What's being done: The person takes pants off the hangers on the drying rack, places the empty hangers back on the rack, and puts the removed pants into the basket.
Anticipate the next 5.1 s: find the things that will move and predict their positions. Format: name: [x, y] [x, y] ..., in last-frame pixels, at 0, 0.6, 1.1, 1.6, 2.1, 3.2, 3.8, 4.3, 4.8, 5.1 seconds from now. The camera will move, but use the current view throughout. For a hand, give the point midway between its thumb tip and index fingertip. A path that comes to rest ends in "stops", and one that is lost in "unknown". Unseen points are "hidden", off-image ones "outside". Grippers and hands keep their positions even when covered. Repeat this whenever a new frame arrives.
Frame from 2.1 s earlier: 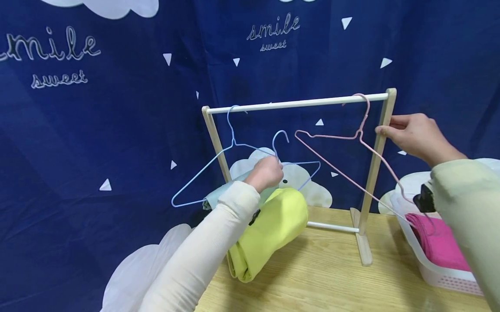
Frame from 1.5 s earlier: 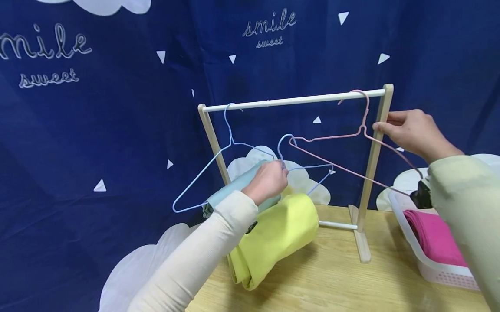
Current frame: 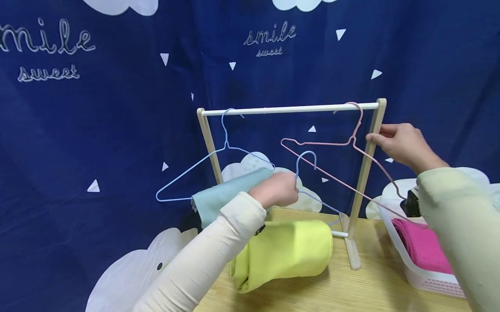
light blue wire hanger: [298, 192] [302, 190] [307, 193] [303, 193] [311, 196] [297, 192] [297, 191] [294, 190] stops
folded yellow pants: [283, 252] [296, 245] [307, 251] [303, 248] [312, 262] [302, 253] [301, 251] [297, 248] [297, 245] [299, 245]
left hand: [293, 193] [302, 186] [307, 189] [304, 190] [311, 193] [297, 188] [297, 187] [294, 186] stops
right hand: [372, 130] [372, 131] [372, 132] [372, 135] [376, 137] [421, 128] [407, 181] [373, 240] [365, 254] [360, 248]

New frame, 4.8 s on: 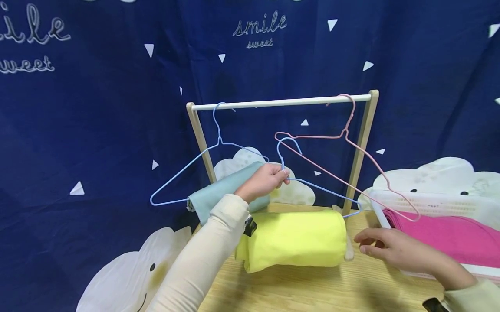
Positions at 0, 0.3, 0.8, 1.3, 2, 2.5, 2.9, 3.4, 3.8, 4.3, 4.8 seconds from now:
folded yellow pants: [292, 240] [294, 240] [295, 239] [296, 240] [299, 239] [294, 242] [298, 243] [300, 244] [298, 245] [299, 244] [304, 244]
left hand: [286, 178] [287, 179] [292, 180] [293, 180] [292, 178] [289, 180] [287, 188] [287, 189] stops
right hand: [359, 246] [354, 240] [342, 228] [331, 228] [330, 221] [323, 228] [325, 226] [323, 226] [323, 226] [323, 224] [329, 226]

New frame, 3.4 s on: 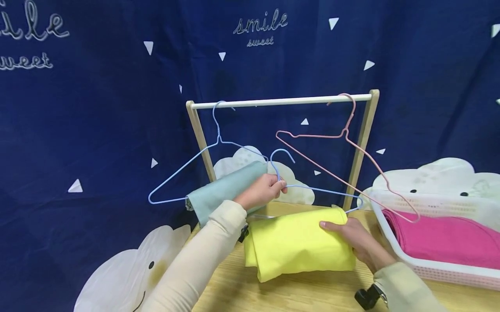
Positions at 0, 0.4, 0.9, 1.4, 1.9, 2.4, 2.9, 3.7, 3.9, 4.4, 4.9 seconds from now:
folded yellow pants: [298, 244] [297, 244] [298, 244] [302, 244] [304, 244] [307, 243] [309, 244] stops
left hand: [286, 188] [286, 190] [287, 190] [287, 191] [290, 193] [294, 194] stops
right hand: [322, 225] [322, 226] [323, 223] [328, 225] [330, 225] [332, 224] [335, 226] stops

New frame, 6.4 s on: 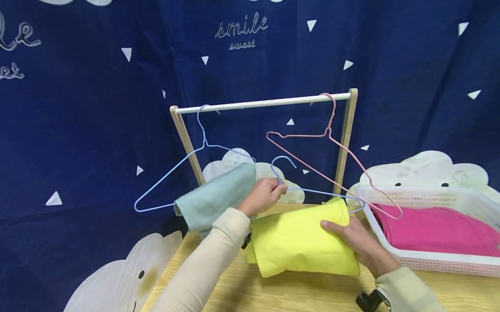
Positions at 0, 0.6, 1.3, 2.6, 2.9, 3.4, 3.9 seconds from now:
right hand: [324, 223] [323, 225] [322, 224] [319, 233] [319, 233] [322, 231] [326, 229]

